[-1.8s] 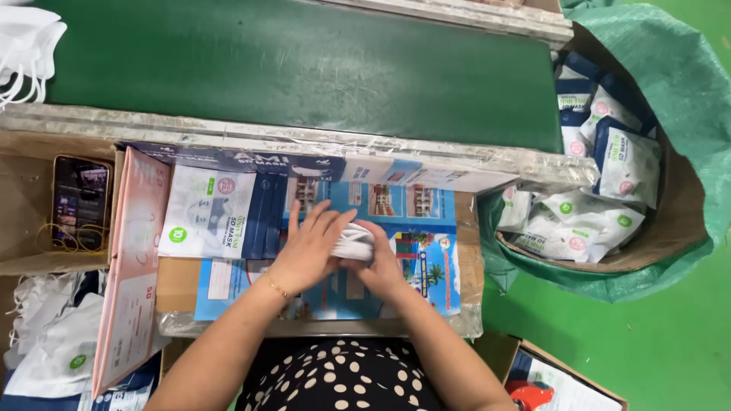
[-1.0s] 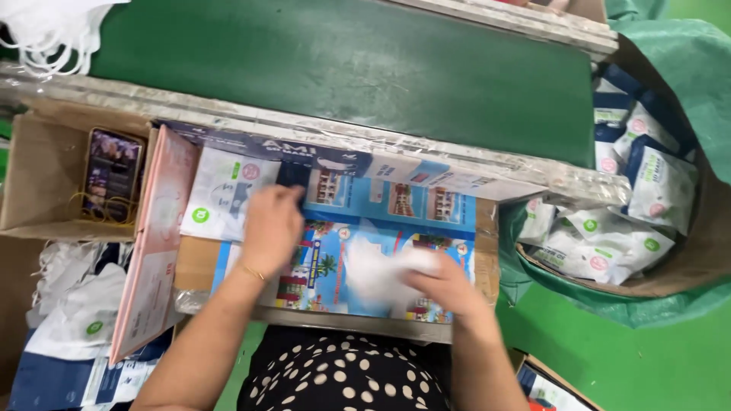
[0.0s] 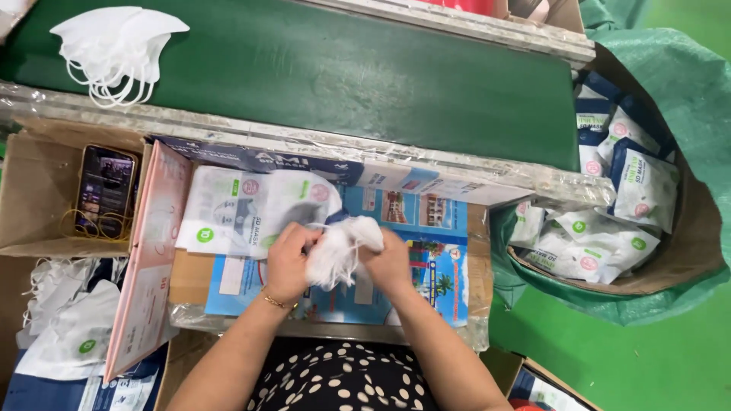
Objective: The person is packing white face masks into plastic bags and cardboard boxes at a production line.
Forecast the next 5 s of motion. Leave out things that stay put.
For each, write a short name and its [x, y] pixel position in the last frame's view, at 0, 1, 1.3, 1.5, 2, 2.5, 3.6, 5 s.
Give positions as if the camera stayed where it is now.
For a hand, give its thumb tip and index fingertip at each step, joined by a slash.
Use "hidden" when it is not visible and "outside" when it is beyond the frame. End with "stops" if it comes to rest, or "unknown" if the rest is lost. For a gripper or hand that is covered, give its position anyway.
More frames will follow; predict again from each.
stack of white face masks: [117, 40] [117, 40] [117, 40] [117, 40] [143, 28] [410, 206] [416, 314] [387, 262]
white and navy plastic mask bag: [299, 208] [325, 273] [337, 287] [340, 290] [661, 165] stops
left hand: [328, 247]/[322, 237] [342, 235]/[339, 238] [350, 258]/[345, 252] [348, 254]/[343, 248] [172, 80]/[145, 39] [356, 238]/[367, 221] [334, 241]/[338, 232] [352, 267]/[376, 231]
right hand: [357, 243]/[356, 232] [358, 279]/[350, 269] [359, 262]/[358, 255] [371, 269]/[368, 262] [448, 243]/[442, 240] [395, 234]/[410, 198] [415, 277]/[393, 262] [383, 273]/[374, 247]

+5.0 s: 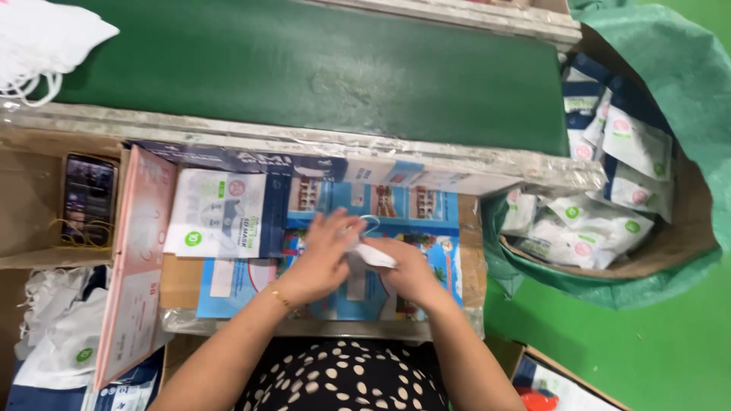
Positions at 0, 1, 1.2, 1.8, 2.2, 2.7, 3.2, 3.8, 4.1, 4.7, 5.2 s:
stack of white face masks: [368, 253] [331, 284] [312, 263] [356, 251] hidden hidden hidden hidden hidden hidden hidden
stack of white face masks: [48, 40] [48, 40] [48, 40] [48, 40] [48, 40] [48, 40] [48, 40] [179, 31] [356, 218] [373, 262] [368, 267]
white and navy plastic mask bag: [226, 213] [222, 208] [283, 213] [321, 271] [323, 280] [334, 288] [566, 155] [613, 92] stops
left hand: [344, 262]/[366, 224] [264, 207]/[255, 213] [313, 243]/[308, 236] [336, 243]/[327, 227] [332, 234]/[321, 235] [342, 265]/[337, 259] [239, 112]/[208, 61] [204, 67]/[199, 84] [324, 220]/[332, 217] [343, 255]/[356, 226] [355, 271]/[374, 225]
right hand: [376, 266]/[365, 240] [351, 283]/[350, 268] [330, 267]/[336, 243] [348, 277]/[343, 270] [349, 277]/[354, 262] [352, 266]/[348, 255] [512, 219]/[502, 202] [405, 237]/[404, 226] [378, 228]/[390, 175] [362, 268]/[370, 239] [352, 272]/[367, 234]

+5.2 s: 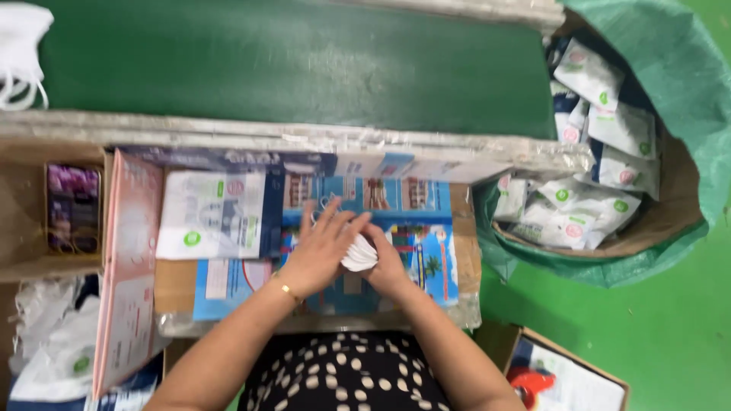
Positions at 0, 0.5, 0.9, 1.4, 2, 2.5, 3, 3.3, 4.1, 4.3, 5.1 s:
stack of white face masks: [359, 251] [488, 274] [340, 271] [356, 222] hidden hidden hidden hidden hidden hidden hidden
stack of white face masks: [21, 46] [21, 46] [21, 46] [21, 46] [21, 46] [21, 46] [21, 46] [104, 32] [359, 234] [365, 239] [338, 263]
white and navy plastic mask bag: [219, 215] [219, 215] [223, 214] [282, 227] [308, 272] [304, 312] [576, 132] [634, 86] stops
left hand: [349, 262]/[365, 215] [273, 220]/[268, 200] [273, 209]/[265, 213] [330, 239]/[321, 239] [306, 220]/[308, 224] [340, 262]/[336, 253] [209, 110]/[174, 60] [116, 61]/[102, 55] [345, 267]/[349, 198] [352, 258]/[364, 203] [267, 210]/[260, 201]
right hand: [346, 263]/[359, 225] [392, 233]/[392, 229] [351, 276]/[348, 264] [344, 230]/[347, 225] [331, 285]/[334, 250] [347, 264]/[346, 252] [498, 215]/[492, 203] [421, 238]/[420, 235] [359, 257]/[378, 213] [353, 260]/[356, 220] [360, 259]/[361, 248]

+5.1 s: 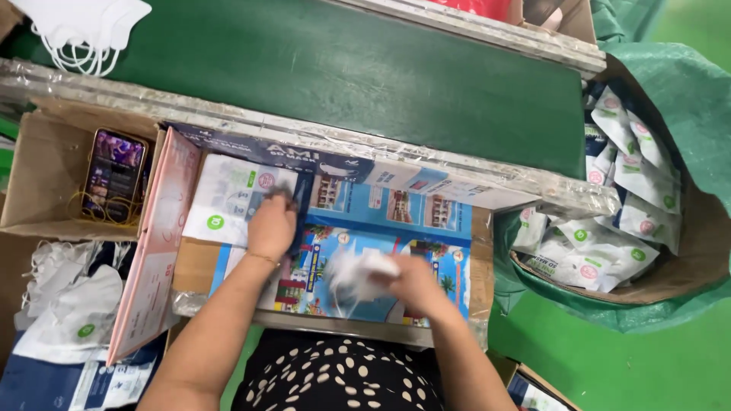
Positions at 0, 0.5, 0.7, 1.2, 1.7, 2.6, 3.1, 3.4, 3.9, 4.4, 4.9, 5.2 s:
stack of white face masks: [360, 274] [378, 238] [344, 251] [382, 262] hidden hidden hidden hidden hidden hidden hidden hidden
stack of white face masks: [86, 21] [86, 21] [86, 21] [86, 21] [86, 21] [86, 21] [174, 26] [273, 53] [382, 234] [379, 251] [381, 266] [456, 291]
white and navy plastic mask bag: [243, 203] [311, 218] [269, 245] [330, 306] [314, 331] [611, 195] [668, 177] stops
left hand: [289, 213]/[284, 203] [343, 251]/[337, 251] [343, 243]/[336, 244] [359, 257]/[351, 255] [357, 273]/[342, 270] [313, 237]/[306, 212] [210, 75]/[167, 26] [267, 84]/[263, 63] [353, 247]/[348, 184] [360, 262]/[377, 227] [359, 271]/[382, 233] [307, 225]/[301, 208]
right hand: [376, 273]/[378, 261] [371, 240]/[374, 234] [357, 258]/[354, 248] [403, 267]/[398, 257] [398, 251]/[397, 228] [556, 235]/[545, 224] [419, 254]/[422, 250] [412, 250]/[413, 244] [394, 247]/[398, 229] [365, 271]/[383, 235] [368, 267]/[373, 243] [411, 270]/[402, 257]

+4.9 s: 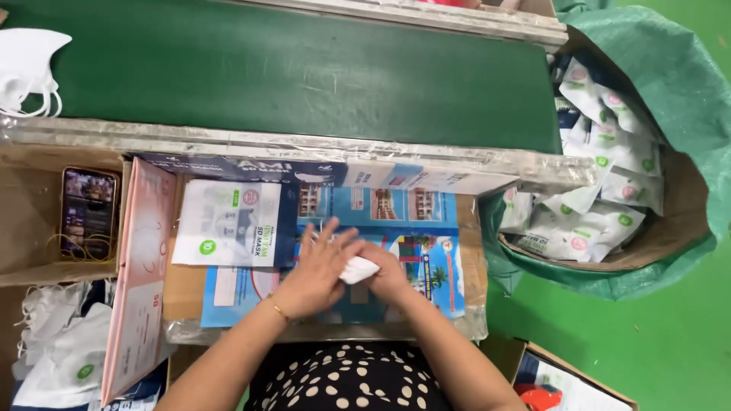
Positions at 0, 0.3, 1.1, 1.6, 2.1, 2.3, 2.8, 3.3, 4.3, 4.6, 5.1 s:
stack of white face masks: [359, 269] [436, 285] [351, 253] [369, 236] [356, 257] [348, 277] [344, 274] hidden hidden hidden hidden
stack of white face masks: [29, 63] [29, 63] [29, 63] [29, 63] [29, 63] [29, 63] [29, 63] [29, 63] [103, 50] [203, 75] [352, 223]
white and navy plastic mask bag: [234, 224] [234, 224] [229, 220] [299, 229] [306, 279] [308, 271] [320, 270] [329, 291] [617, 90] stops
left hand: [340, 275]/[358, 235] [284, 234]/[277, 218] [282, 211]/[274, 209] [336, 254]/[326, 255] [330, 239]/[330, 238] [335, 248]/[336, 249] [337, 239]/[331, 240] [341, 265]/[337, 258] [129, 107]/[112, 77] [185, 98]/[190, 89] [323, 239]/[301, 178]
right hand: [351, 269]/[354, 244] [392, 268]/[382, 256] [372, 264]/[357, 249] [357, 243]/[358, 234] [347, 280]/[343, 267] [352, 291]/[342, 278] [341, 287]/[341, 265] [350, 267]/[349, 254] [400, 247]/[401, 243] [398, 244]/[396, 237] [369, 246]/[388, 210]

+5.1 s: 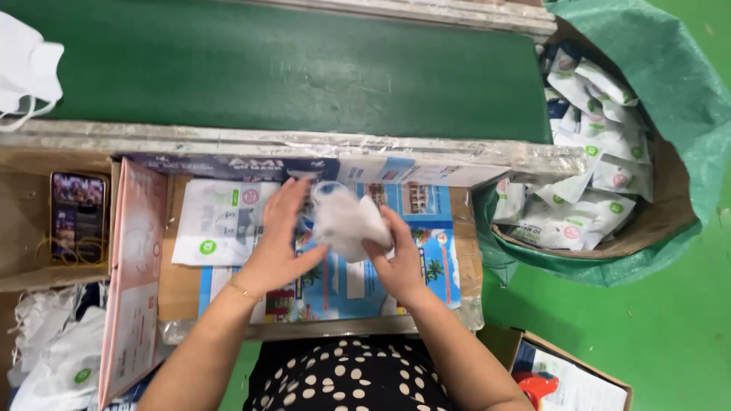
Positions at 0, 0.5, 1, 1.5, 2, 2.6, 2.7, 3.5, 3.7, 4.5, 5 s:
stack of white face masks: [348, 223] [353, 246] [393, 272] [330, 291] [328, 256] [344, 259] [344, 262] hidden hidden hidden hidden
white and navy plastic mask bag: [226, 223] [226, 223] [226, 223] [232, 224] [280, 224] [309, 273] [311, 277] [327, 289] [330, 284] [580, 120] [580, 120]
left hand: [320, 239]/[297, 178] [336, 250]/[350, 216] [289, 229]/[287, 206] [281, 217]/[273, 216] [319, 253]/[309, 247] [326, 239]/[327, 235] [331, 246]/[330, 243] [336, 257]/[333, 251] [331, 252]/[327, 244] [355, 266]/[357, 254] [187, 121]/[123, 48]
right hand: [365, 245]/[384, 209] [355, 260]/[351, 236] [392, 258]/[386, 245] [343, 290]/[339, 275] [330, 262]/[332, 245] [338, 268]/[332, 258] [337, 274]/[332, 264] [348, 259]/[345, 254] [349, 255]/[360, 255] [346, 256]/[347, 249] [350, 261]/[351, 256]

